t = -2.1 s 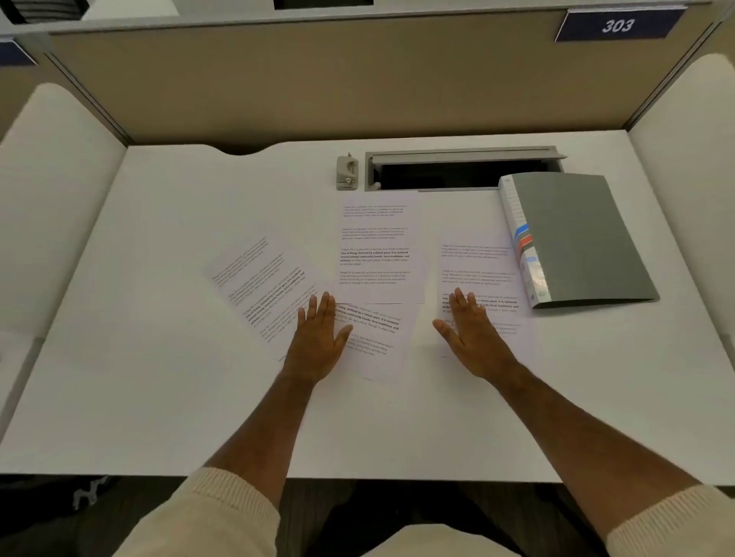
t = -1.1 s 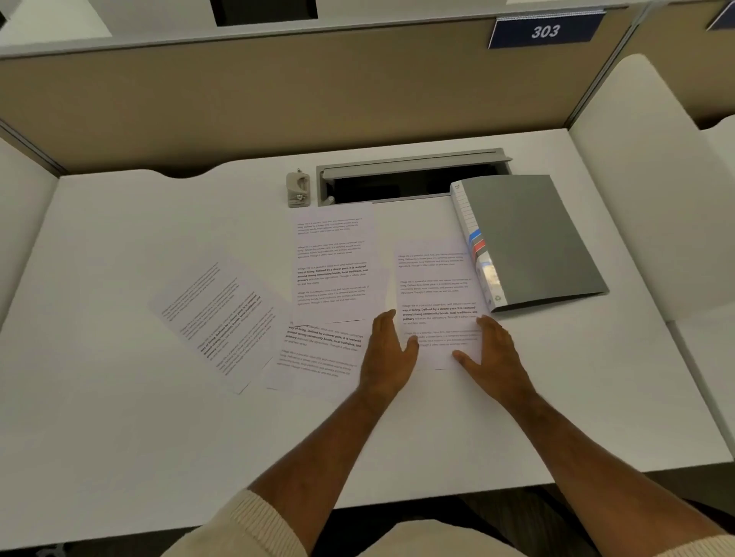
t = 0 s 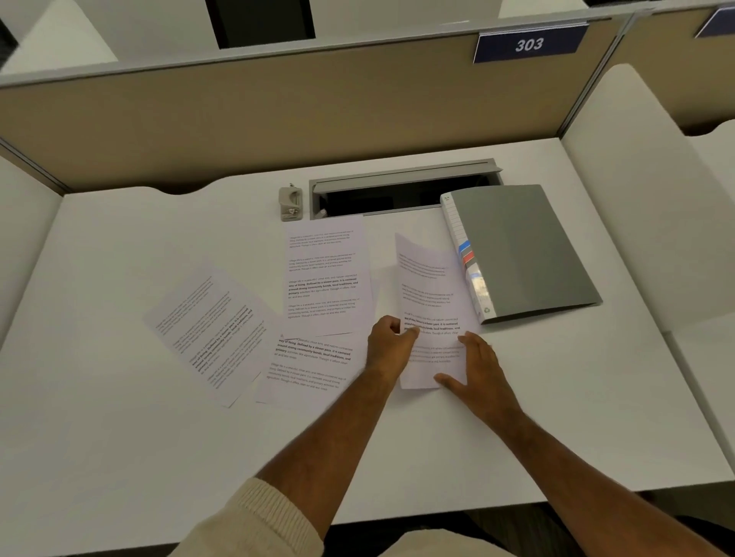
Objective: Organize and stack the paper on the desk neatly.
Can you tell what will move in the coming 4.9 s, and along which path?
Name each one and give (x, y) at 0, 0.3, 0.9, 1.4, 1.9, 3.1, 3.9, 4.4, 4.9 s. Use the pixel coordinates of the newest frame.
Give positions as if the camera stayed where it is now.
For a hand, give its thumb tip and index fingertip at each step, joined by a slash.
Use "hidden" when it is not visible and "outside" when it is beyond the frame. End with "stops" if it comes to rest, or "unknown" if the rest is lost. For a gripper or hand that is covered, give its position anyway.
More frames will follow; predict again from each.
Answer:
printed paper sheet: (434, 318) (422, 319) (383, 342) (384, 316) (382, 298) (387, 304) (390, 313) (369, 279) hidden
printed paper sheet: (327, 273) (327, 273) (327, 273) (327, 273) (327, 273) (314, 270) (314, 308) (311, 304) (326, 299)
left hand: (416, 326)/(406, 329) (396, 322)/(388, 312) (354, 348)/(342, 332) (308, 309)/(291, 305) (315, 294)/(275, 289) (283, 275)/(279, 276) (268, 323)/(261, 312) (283, 348)/(269, 316) (289, 339)/(280, 313)
right hand: (436, 374)/(461, 338) (432, 352)/(452, 329) (411, 341)/(414, 336) (411, 317)/(416, 309) (409, 298)/(415, 293) (416, 305)/(420, 298) (390, 320)/(392, 307) (370, 308)/(367, 295) (352, 312)/(358, 287)

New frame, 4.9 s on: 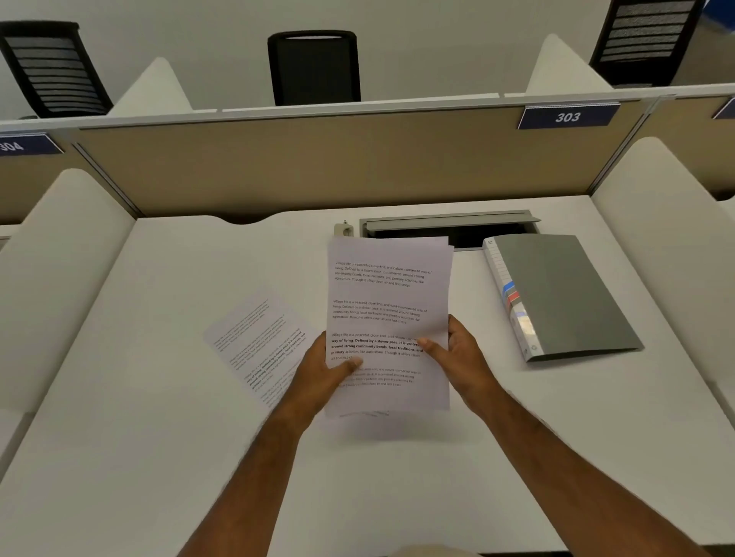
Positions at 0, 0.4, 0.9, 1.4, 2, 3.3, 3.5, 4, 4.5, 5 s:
printed paper sheet: (387, 325) (397, 296) (398, 319) (396, 315) (388, 331) (384, 348) (386, 348) (399, 357) (425, 357) (438, 356)
printed paper sheet: (265, 347) (265, 347) (265, 347) (265, 347) (265, 347) (271, 353) (268, 353) (268, 322) (339, 350) (368, 369)
left hand: (361, 357)/(351, 333) (364, 314)/(358, 293) (364, 321)/(358, 296) (364, 322)/(359, 294) (330, 324)/(322, 316) (265, 357)/(237, 371) (253, 354)/(241, 360) (252, 324)/(234, 317) (318, 347)/(298, 333) (335, 356)/(328, 347)
right hand: (419, 336)/(424, 314) (429, 314)/(432, 292) (430, 319)/(434, 297) (422, 322)/(428, 300) (411, 319)/(417, 302) (406, 337)/(409, 322) (409, 336)/(412, 322) (421, 344)/(425, 330) (422, 347)/(425, 330) (423, 339)/(412, 331)

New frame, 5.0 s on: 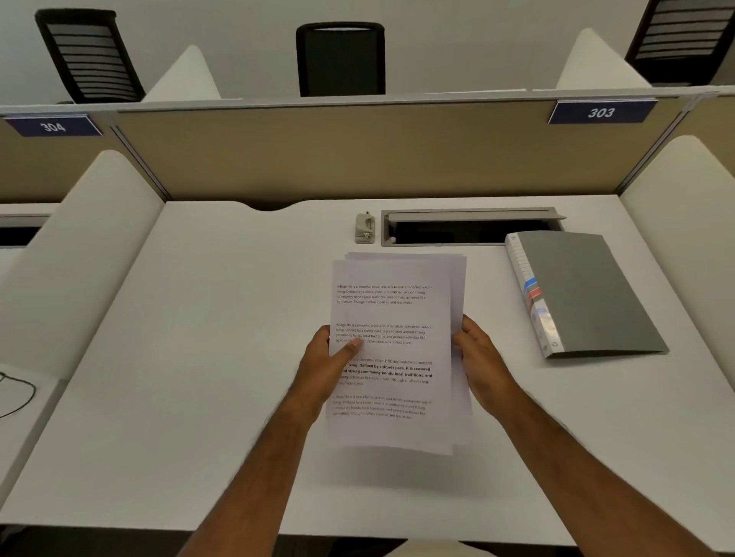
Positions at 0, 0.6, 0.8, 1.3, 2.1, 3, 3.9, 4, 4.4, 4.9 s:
printed paper sheet: (388, 354) (402, 319) (404, 307) (411, 325) (446, 333) (485, 350) (489, 352) (488, 355) (486, 361) (494, 346)
printed paper sheet: (346, 366) (346, 366) (346, 366) (346, 366) (346, 366) (346, 366) (385, 350) (383, 347) (403, 345) (424, 348)
left hand: (357, 338)/(351, 330) (370, 324)/(361, 310) (370, 315)/(360, 294) (379, 331)/(373, 310) (369, 325)/(357, 318) (392, 346)/(352, 329) (367, 336)/(360, 334) (367, 331)/(360, 328) (386, 330)/(377, 318) (395, 331)/(385, 323)
right hand: (445, 326)/(435, 319) (436, 327)/(437, 308) (440, 319)/(448, 297) (439, 335)/(445, 312) (477, 334)/(480, 322) (512, 353)/(514, 341) (514, 352)/(517, 339) (512, 353)/(516, 340) (498, 356)/(500, 341) (474, 340)/(470, 325)

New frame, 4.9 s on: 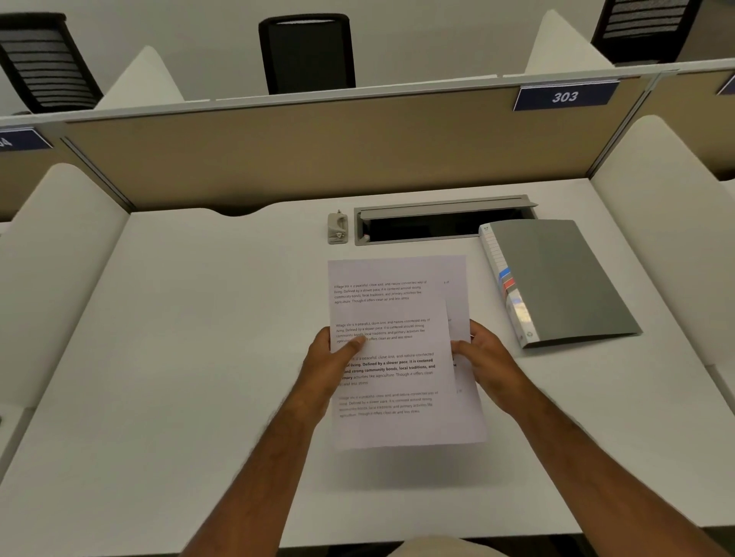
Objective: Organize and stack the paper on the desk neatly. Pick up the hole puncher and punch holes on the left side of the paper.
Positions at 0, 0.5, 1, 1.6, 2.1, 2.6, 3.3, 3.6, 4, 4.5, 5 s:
printed paper sheet: (393, 351) (398, 342) (395, 321) (395, 316) (392, 306) (385, 307) (392, 301) (394, 301) (396, 300) (396, 302) (402, 313)
small gray hole puncher: (338, 227) (338, 227) (338, 227) (338, 227) (338, 227) (338, 227) (338, 227) (338, 227) (339, 226) (328, 235) (316, 282)
left hand: (363, 336)/(354, 327) (371, 340)/(362, 324) (366, 315)/(360, 296) (361, 312)/(356, 296) (360, 312)/(357, 298) (351, 294)/(344, 287) (328, 243)/(320, 245) (329, 222)/(319, 221) (335, 215)/(329, 217) (322, 226)/(320, 227) (308, 278)/(308, 275)
right hand: (445, 339)/(441, 323) (436, 332)/(435, 319) (428, 315)/(431, 293) (425, 313)/(428, 295) (420, 312)/(422, 297) (409, 302)/(411, 294) (411, 291)/(413, 285) (413, 290)/(415, 285) (416, 291)/(417, 286) (416, 293)/(418, 287) (423, 305)/(426, 298)

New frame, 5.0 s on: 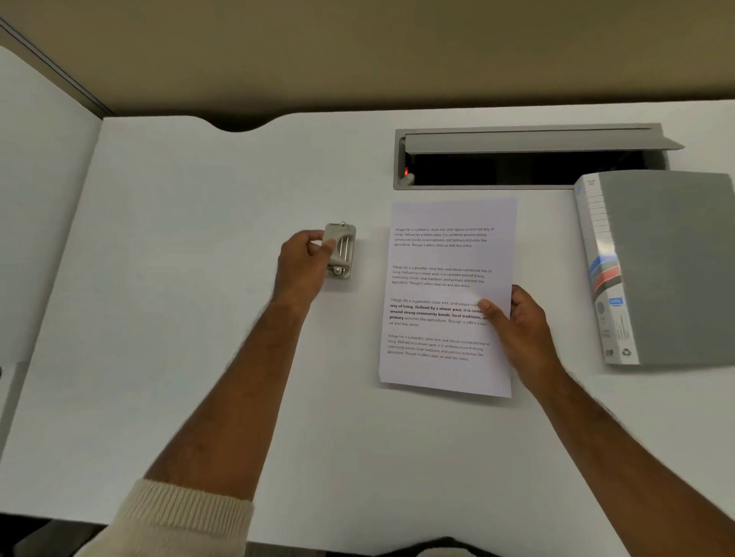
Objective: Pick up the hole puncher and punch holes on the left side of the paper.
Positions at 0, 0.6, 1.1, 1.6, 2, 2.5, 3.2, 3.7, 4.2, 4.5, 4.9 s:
printed paper sheet: (449, 296) (448, 353) (430, 393) (420, 395) (410, 392) (410, 387) (409, 384) stops
small gray hole puncher: (339, 249) (341, 335) (347, 380) (349, 389) stops
left hand: (329, 244)/(329, 239) (332, 329)/(331, 325) (337, 373)/(335, 370) (343, 384)/(338, 381) (343, 385)/(338, 383) (345, 384)/(339, 379) (339, 332)/(333, 339) (325, 345)/(332, 335) (324, 346)/(335, 335) stops
right hand: (484, 300)/(488, 288) (485, 359)/(487, 345) (468, 395)/(470, 381) (455, 397)/(458, 383) (447, 395)/(451, 382) (446, 389)/(449, 377) (443, 386)/(447, 377) (441, 385)/(445, 374) (441, 383)/(447, 380) stops

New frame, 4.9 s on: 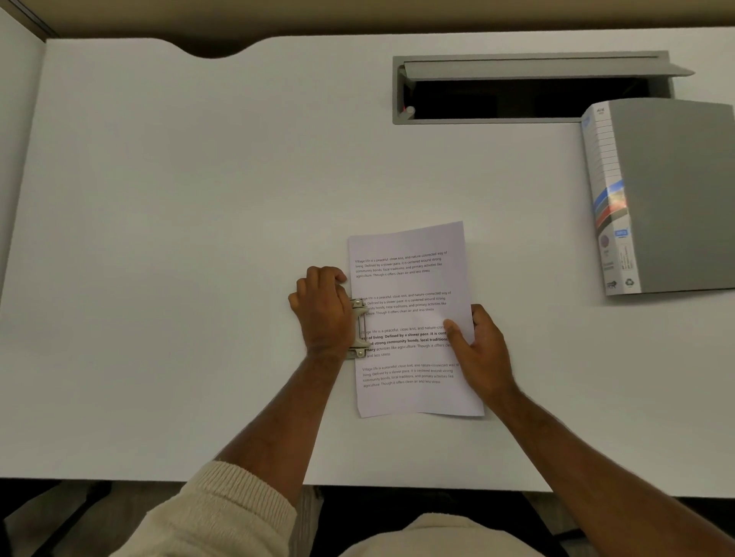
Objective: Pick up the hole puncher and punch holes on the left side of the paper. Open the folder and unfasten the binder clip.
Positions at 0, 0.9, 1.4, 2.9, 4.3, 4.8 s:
printed paper sheet: (413, 319) (421, 325) (445, 320) (459, 234) (458, 230) (463, 270)
small gray hole puncher: (357, 328) (355, 327) (357, 328) (368, 122) (363, 98) (363, 98)
left hand: (328, 288)/(341, 282) (337, 301)/(339, 303) (350, 321)/(346, 313) (360, 106)/(354, 95) (372, 131)/(360, 129) (413, 251)/(411, 245)
right hand: (449, 321)/(454, 318) (458, 322)/(458, 313) (483, 318)/(484, 306) (497, 233)/(500, 220) (498, 228)/(502, 217) (512, 269)/(514, 254)

